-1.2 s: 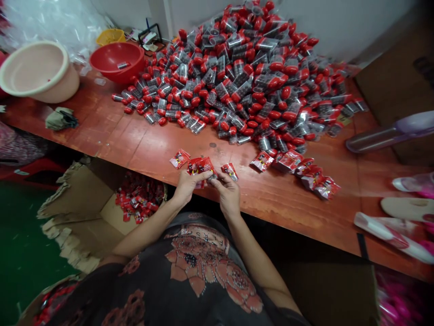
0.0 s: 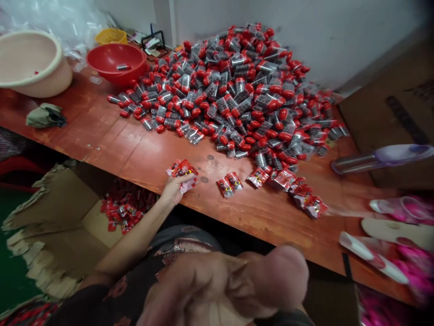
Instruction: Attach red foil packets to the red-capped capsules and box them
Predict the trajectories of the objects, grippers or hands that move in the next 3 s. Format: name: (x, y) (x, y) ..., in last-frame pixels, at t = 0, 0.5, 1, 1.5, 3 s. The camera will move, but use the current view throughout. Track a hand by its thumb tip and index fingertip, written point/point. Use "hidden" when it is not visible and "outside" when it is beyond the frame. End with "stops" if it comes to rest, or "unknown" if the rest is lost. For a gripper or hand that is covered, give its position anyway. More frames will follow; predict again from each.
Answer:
red-capped clear capsule: hidden hidden (214, 151) (207, 188) (212, 190)
left hand: (195, 175)/(190, 172) (185, 170)/(184, 169) (190, 174)/(186, 172) (195, 174)/(193, 174) (205, 180)/(199, 177)

